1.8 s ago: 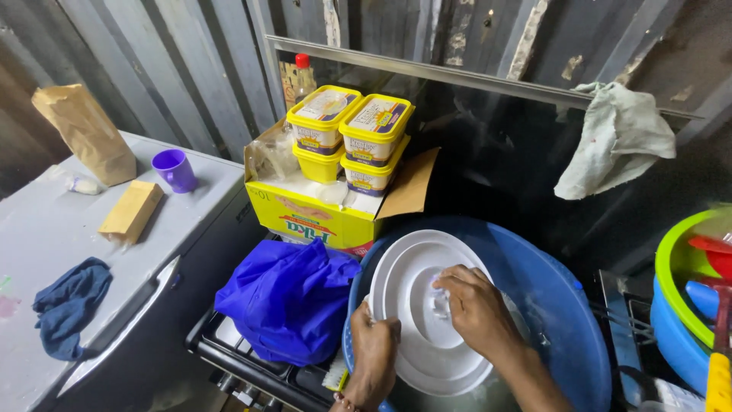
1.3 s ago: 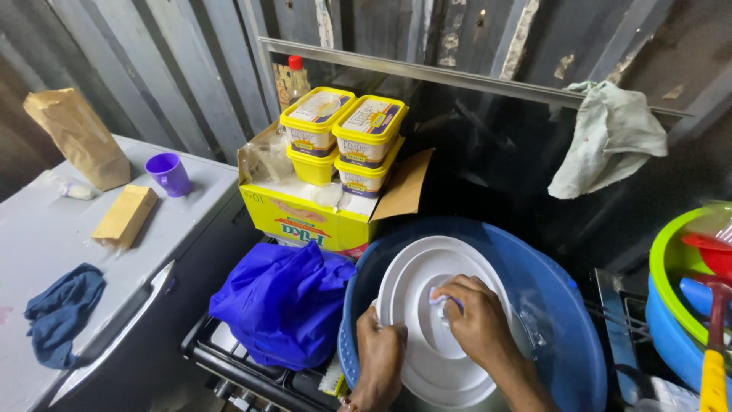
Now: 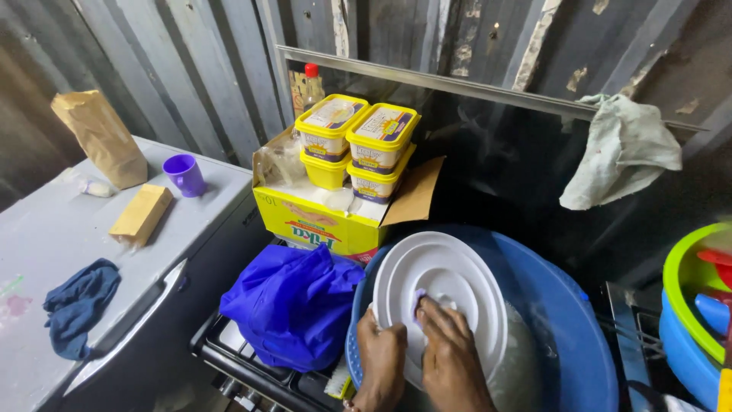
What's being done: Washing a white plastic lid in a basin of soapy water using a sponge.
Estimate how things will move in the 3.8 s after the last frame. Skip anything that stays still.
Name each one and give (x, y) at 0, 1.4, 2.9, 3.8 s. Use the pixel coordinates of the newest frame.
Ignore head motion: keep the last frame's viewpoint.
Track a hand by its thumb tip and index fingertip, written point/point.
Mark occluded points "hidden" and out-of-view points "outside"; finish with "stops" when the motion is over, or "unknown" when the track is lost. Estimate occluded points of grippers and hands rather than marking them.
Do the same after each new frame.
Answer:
white round plastic lid: (440, 309) (438, 302) (455, 306) (521, 322)
purple sponge cloth: (421, 302) (421, 338) (426, 302) (401, 332)
left hand: (403, 329)/(404, 307) (407, 317)/(411, 299) (437, 309)/(440, 277) (411, 329)/(394, 316)
right hand: (436, 336)/(415, 310) (417, 337)/(417, 311) (427, 306)/(433, 291) (560, 308)/(565, 295)

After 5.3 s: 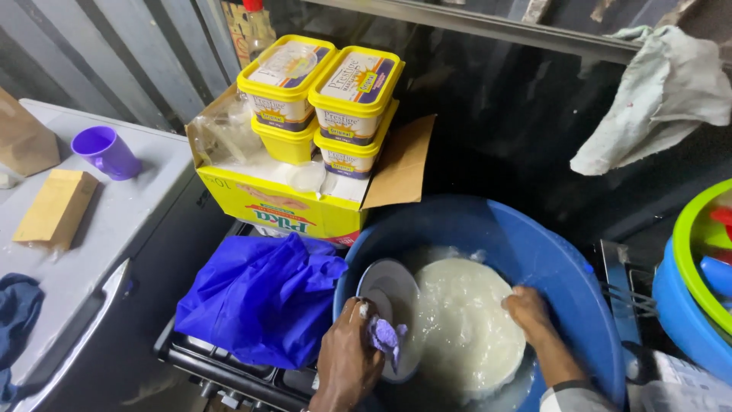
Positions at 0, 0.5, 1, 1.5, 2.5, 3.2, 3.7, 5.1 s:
white round plastic lid: (463, 326) (484, 280) (456, 310) (447, 304) (496, 269) (444, 299) (459, 288) (495, 298)
left hand: (372, 346)/(372, 321) (380, 343)/(369, 324) (397, 331)/(375, 319) (383, 335)/(373, 318) (387, 334)/(372, 317) (375, 344)/(372, 312) (377, 339)/(372, 315) (370, 349)/(366, 316)
right hand: (506, 304)/(507, 299) (522, 279)/(525, 267) (478, 375)/(472, 331) (469, 312)/(485, 321) (545, 282)/(545, 274) (471, 303)/(498, 323) (490, 275)/(496, 275) (554, 355)/(524, 334)

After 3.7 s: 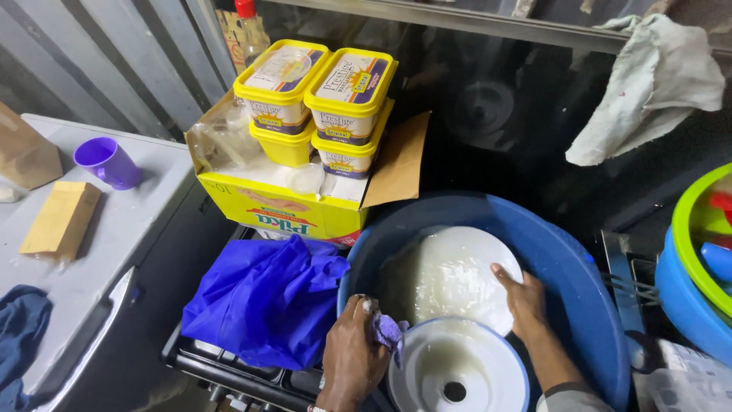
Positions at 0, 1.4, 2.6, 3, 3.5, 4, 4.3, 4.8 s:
white round plastic lid: (463, 280) (498, 288) (489, 295) (480, 304) (509, 316) (495, 338) (486, 340) (480, 334)
purple sponge cloth: (388, 332) (389, 331) (395, 345) (440, 347) (466, 363) (498, 323) (485, 326) (483, 324)
left hand: (384, 333)/(378, 310) (378, 343)/(372, 311) (387, 347)/(409, 318) (447, 340)/(460, 319) (461, 369)/(454, 303) (432, 328)/(396, 274) (428, 321)/(417, 291) (425, 319)/(417, 288)
right hand: (494, 266)/(500, 266) (559, 342)/(529, 322) (542, 355)/(514, 326) (522, 359)/(490, 337) (461, 363)/(455, 341) (490, 332)/(485, 301) (490, 344)/(481, 315) (496, 341)/(479, 324)

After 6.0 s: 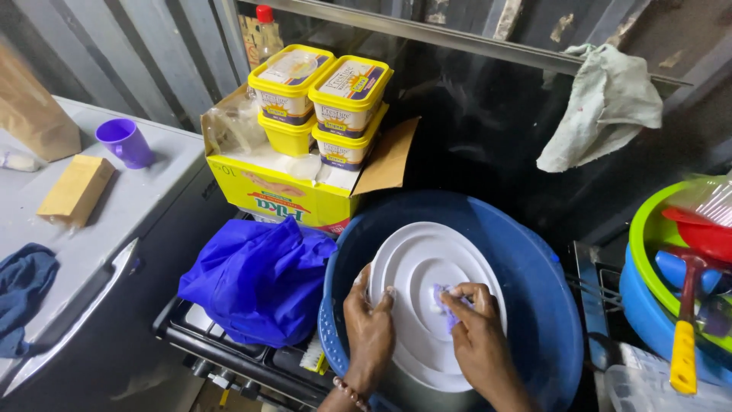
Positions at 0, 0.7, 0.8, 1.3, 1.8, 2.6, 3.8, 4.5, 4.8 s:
white round plastic lid: (437, 306) (437, 306) (438, 309) (433, 304) (406, 306) (378, 300) (374, 291) (379, 285) (381, 275)
purple sponge cloth: (447, 304) (448, 304) (449, 304) (444, 306) (459, 308) (539, 236) (519, 234) stops
left hand: (390, 290)/(378, 261) (390, 291)/(384, 257) (394, 291)/(385, 257) (387, 290)/(373, 257) (355, 292)/(340, 267) (339, 299)/(323, 275) (337, 298)/(314, 268) (354, 279)/(337, 264) (351, 286)/(342, 262)
right hand: (463, 322)/(437, 294) (469, 328)/(438, 296) (470, 321)/(450, 305) (461, 323)/(439, 293) (459, 306)/(455, 289) (558, 234)/(567, 236) (450, 276)/(449, 290) (426, 240)/(412, 248) (472, 277)/(459, 274)

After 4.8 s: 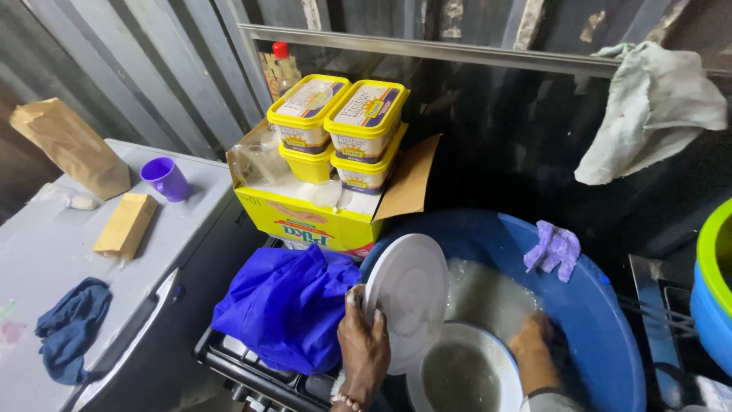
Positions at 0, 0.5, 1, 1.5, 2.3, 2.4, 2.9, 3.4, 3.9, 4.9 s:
white round plastic lid: (407, 302) (448, 293) (454, 320) (498, 347) (421, 321) (416, 327) (437, 299) (433, 308) (471, 285) (491, 293)
left hand: (376, 314)/(366, 289) (416, 272)/(417, 279) (420, 277)/(429, 252) (466, 284)/(463, 264) (427, 281)/(422, 272) (426, 289)/(423, 275) (444, 280)/(446, 260) (434, 280)/(425, 272) (456, 281)/(454, 268) (429, 270)/(424, 257)
right hand: (511, 297)/(498, 293) (472, 235)/(460, 251) (519, 312)/(512, 319) (463, 267)/(465, 269) (490, 280)/(492, 274) (486, 294)/(487, 287) (465, 253)/(455, 262) unknown

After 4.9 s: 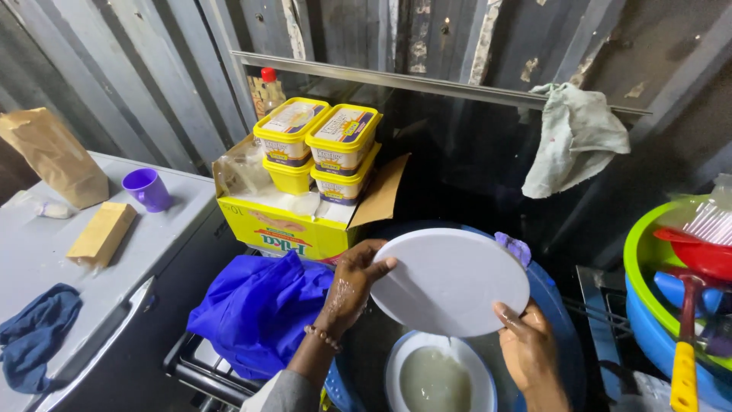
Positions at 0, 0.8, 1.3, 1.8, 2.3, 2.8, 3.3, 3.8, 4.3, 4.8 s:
white round plastic lid: (450, 282) (443, 298) (446, 305) (444, 302) (439, 313) (439, 313) (429, 313) (477, 303) (600, 223) (532, 255)
left hand: (396, 259)/(392, 250) (376, 307)/(379, 295) (373, 308)/(377, 297) (364, 308)/(375, 295) (371, 302)/(368, 288) (374, 303)/(371, 290) (369, 295)/(360, 278) (356, 287)/(361, 281) (355, 289)/(362, 290) (358, 292)/(364, 294)
right hand: (497, 306)/(501, 284) (492, 315)/(492, 311) (492, 316)/(496, 329) (482, 326)/(487, 310) (478, 331)/(482, 310) (475, 336)/(483, 316) (467, 340)/(472, 317) (504, 320)/(516, 317) (690, 295)/(639, 282) (583, 264)/(595, 251)

